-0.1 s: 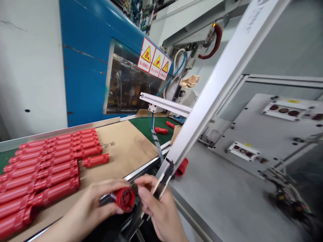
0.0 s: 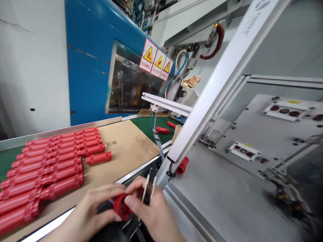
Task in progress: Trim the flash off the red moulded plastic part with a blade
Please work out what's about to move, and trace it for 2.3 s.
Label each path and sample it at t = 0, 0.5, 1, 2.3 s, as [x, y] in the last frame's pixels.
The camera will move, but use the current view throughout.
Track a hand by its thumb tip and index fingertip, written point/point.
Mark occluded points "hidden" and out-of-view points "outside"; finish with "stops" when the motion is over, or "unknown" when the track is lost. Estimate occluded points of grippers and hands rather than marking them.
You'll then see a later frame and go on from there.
red moulded plastic part: [122, 206] [105, 238] [106, 238] [103, 234]
utility knife: [149, 188] [134, 205] [133, 204] [139, 197]
left hand: [124, 210]/[132, 190] [116, 234]/[122, 200] outside/[124, 216] [112, 239]/[116, 206]
right hand: [126, 197]/[128, 196] [115, 224]/[119, 221] [117, 225]/[119, 224] [116, 201]/[120, 210]

